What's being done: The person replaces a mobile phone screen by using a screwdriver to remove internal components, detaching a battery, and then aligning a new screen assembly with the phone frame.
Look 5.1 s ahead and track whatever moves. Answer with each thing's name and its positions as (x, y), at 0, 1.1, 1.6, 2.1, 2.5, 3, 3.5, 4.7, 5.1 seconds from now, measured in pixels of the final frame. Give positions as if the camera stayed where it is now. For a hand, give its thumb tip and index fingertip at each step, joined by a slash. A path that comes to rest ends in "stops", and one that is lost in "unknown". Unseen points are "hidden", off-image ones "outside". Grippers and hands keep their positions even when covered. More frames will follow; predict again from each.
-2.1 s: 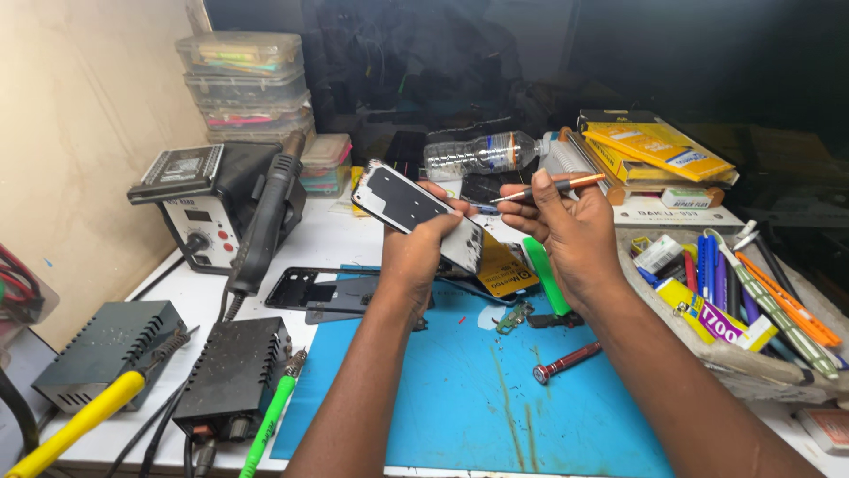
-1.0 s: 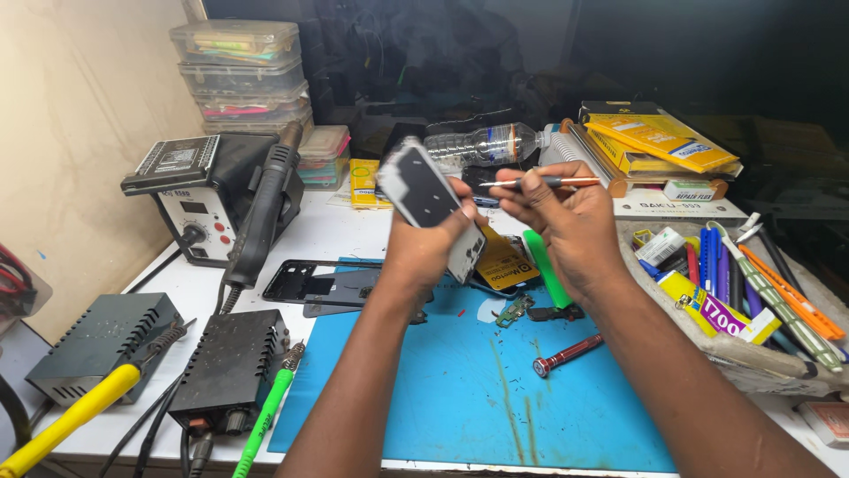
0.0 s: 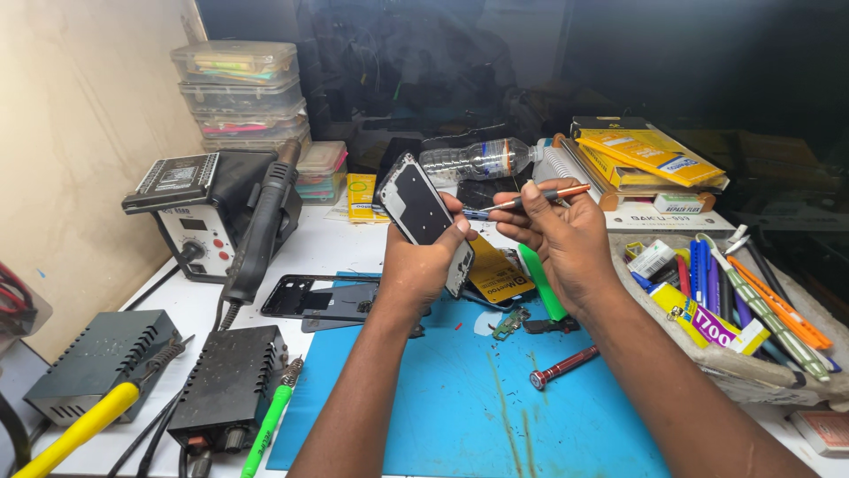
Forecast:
silver phone frame with battery: (427, 220) (397, 220) (398, 221) (400, 221) (398, 225) (390, 225) (390, 227) (387, 215) (400, 216)
copper-handled precision tool: (535, 199) (542, 199) (568, 188) hidden hidden hidden hidden (497, 237) (497, 243)
left hand: (465, 224)/(459, 210) (421, 187)/(427, 195) (420, 188)/(423, 191) (418, 186)/(426, 190) (414, 188)/(424, 193) (409, 188)/(424, 192) (404, 187)/(426, 194) (395, 192)/(410, 188) (413, 198)/(426, 192)
right hand: (529, 188)/(526, 194) (534, 192)/(522, 199) (578, 174)/(554, 194) (676, 176)/(652, 192) (753, 164)/(718, 186) outside/(823, 213) (846, 164)/(767, 203) (488, 240)/(485, 234) (490, 243)/(486, 237)

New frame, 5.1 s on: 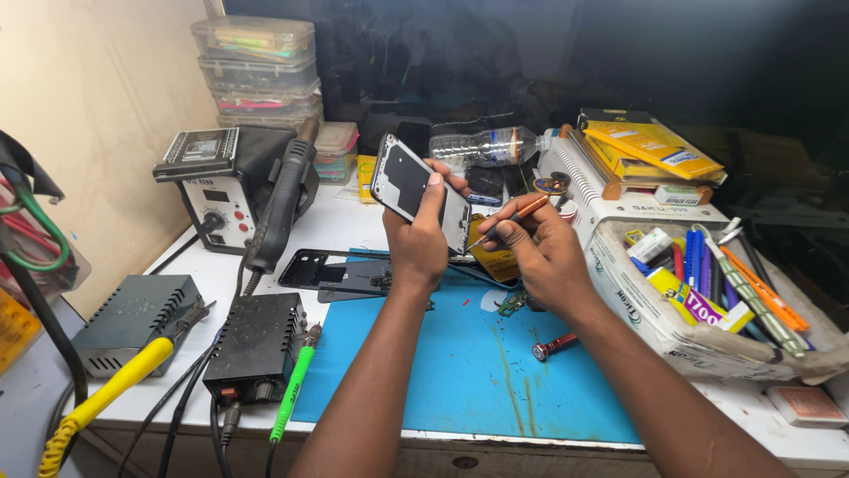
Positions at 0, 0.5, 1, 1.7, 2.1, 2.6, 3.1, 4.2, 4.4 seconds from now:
silver phone frame with battery: (421, 194) (430, 206) (429, 208) (425, 215) (433, 208) (424, 203) (430, 203) (508, 259) (506, 259)
copper-handled precision tool: (509, 222) (530, 212) (536, 210) (547, 215) (605, 189) (565, 218) (536, 214) (596, 183) (609, 180)
left hand: (434, 177)/(445, 172) (443, 187)/(454, 183) (436, 186)/(455, 186) (432, 193)/(455, 192) (423, 170)/(472, 186) (409, 163)/(462, 178) (395, 160)/(468, 185) (473, 186)/(543, 251) (469, 184)/(544, 251)
right hand: (503, 222)/(499, 217) (517, 216)/(511, 213) (523, 215)/(517, 212) (525, 212)/(523, 208) (589, 193)/(593, 185) (561, 213)/(550, 224) (485, 248)/(517, 227) (541, 194)/(574, 203) (571, 177)/(584, 197)

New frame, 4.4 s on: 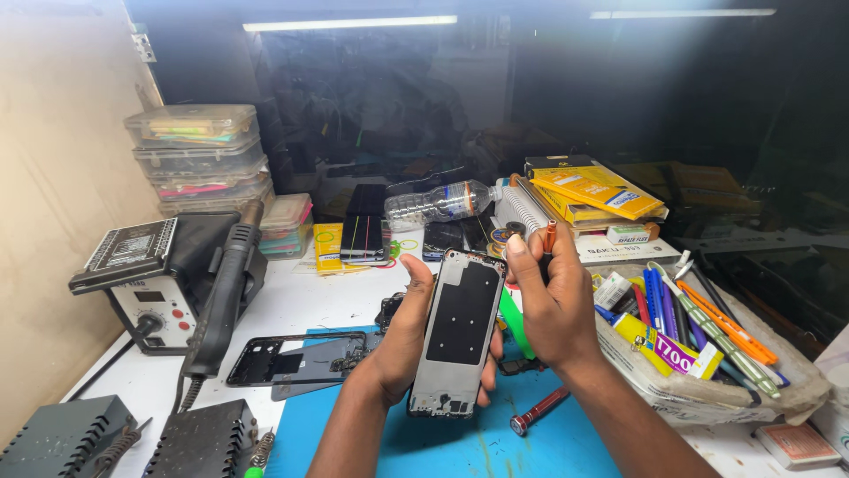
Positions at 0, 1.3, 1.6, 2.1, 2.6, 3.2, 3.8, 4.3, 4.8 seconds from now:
silver phone frame with battery: (458, 333) (345, 294) (338, 294) (308, 301) (322, 296) (341, 295) (345, 297) (392, 304) (404, 315)
replacement screen with gold backing: (455, 327) (455, 327) (455, 327) (436, 327) (437, 327) (469, 271) (482, 308) (464, 287) (437, 312)
left hand: (409, 259)/(497, 317) (265, 276)/(355, 266) (263, 274)/(354, 266) (213, 313)/(320, 268) (226, 300)/(311, 247) (252, 290)/(338, 247) (267, 291)/(335, 254) (320, 264)/(396, 260) (352, 258)/(430, 255)
right hand: (512, 241)/(528, 259) (527, 306)/(515, 285) (515, 300)/(506, 281) (512, 357)/(445, 311) (495, 336)/(448, 310) (513, 252)/(501, 253) (486, 285)/(476, 284) (473, 295)/(466, 260) (453, 317)/(454, 277)

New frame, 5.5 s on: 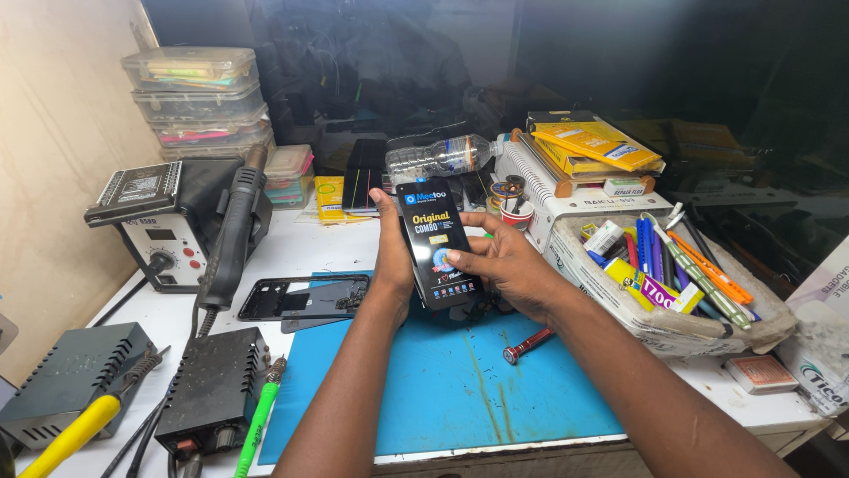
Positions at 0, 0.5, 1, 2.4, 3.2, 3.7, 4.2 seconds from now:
silver phone frame with battery: (411, 252) hidden hidden hidden (494, 208) (456, 248) (376, 223)
replacement screen with gold backing: (438, 244) (436, 249) (437, 245) (414, 247) hidden hidden hidden
left hand: (373, 192)/(442, 201) (377, 195)/(442, 200) (389, 197)/(442, 206) (372, 218)/(430, 209) (361, 185)/(398, 239) (450, 202)/(486, 219) (346, 196)/(383, 182)
right hand: (451, 253)/(454, 221) (449, 259)/(448, 226) (454, 250)/(449, 216) (454, 272)/(432, 236) (506, 192)/(493, 188) (466, 227)/(453, 228) (493, 203)/(481, 216)

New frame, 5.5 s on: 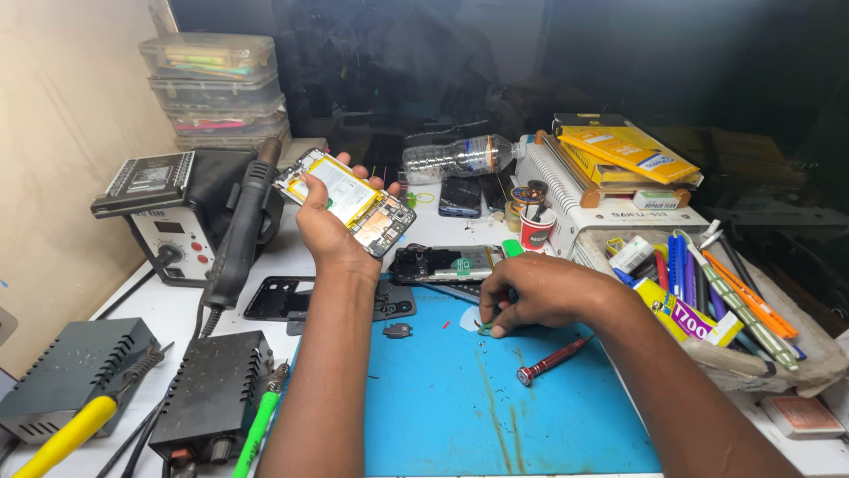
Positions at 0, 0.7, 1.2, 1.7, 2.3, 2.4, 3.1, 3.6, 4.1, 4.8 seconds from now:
silver phone frame with battery: (346, 202) (336, 198) (332, 195) (330, 195) (415, 228) (426, 237) (459, 251) (456, 250) (461, 250) (464, 250)
small green circuit board: (488, 325) (455, 269) hidden hidden (489, 178) (501, 174) (513, 180) (510, 174) (486, 190) (483, 194)
left hand: (302, 176)/(344, 154) (291, 172)/(334, 147) (287, 167)/(329, 144) (286, 171)/(326, 144) (342, 164)/(444, 191) (361, 167)/(460, 204) (419, 170)/(500, 230) (419, 170)/(496, 227) (421, 169)/(505, 227) (432, 171)/(501, 227)
right hand: (494, 334)/(490, 323) (461, 260)/(463, 252) (377, 315)/(379, 290) (393, 301)/(389, 282) (505, 188)/(513, 183) (515, 182)/(524, 172) (524, 181)/(524, 179) (520, 187)/(523, 180) (506, 196)/(506, 186) (504, 198)/(501, 192)

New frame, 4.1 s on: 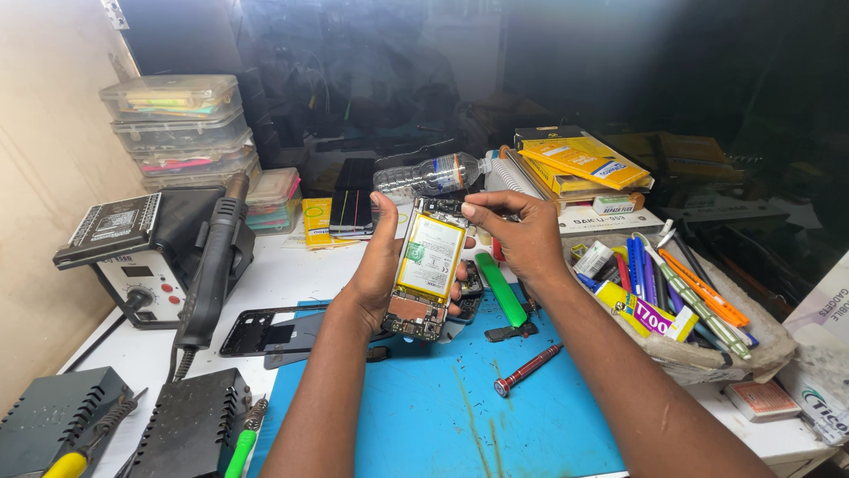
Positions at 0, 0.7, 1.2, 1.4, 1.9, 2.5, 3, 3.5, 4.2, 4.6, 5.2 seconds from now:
left hand: (378, 194)/(468, 242) (389, 195)/(465, 242) (399, 200)/(465, 243) (402, 202)/(463, 242) (420, 209)/(462, 251) (424, 210)/(460, 249) (418, 212)/(459, 248) (424, 215)/(459, 250) (417, 209)/(460, 243) (420, 221)/(456, 243) (417, 219)/(457, 244)
right hand: (466, 212)/(466, 202) (464, 214)/(462, 208) (463, 221)/(461, 211) (461, 223)/(458, 212) (455, 233)/(447, 221) (455, 227)/(453, 215) (458, 231)/(448, 217) (458, 232)/(440, 219) (459, 220)/(446, 206) (456, 226)/(446, 211) (454, 229)/(450, 216)

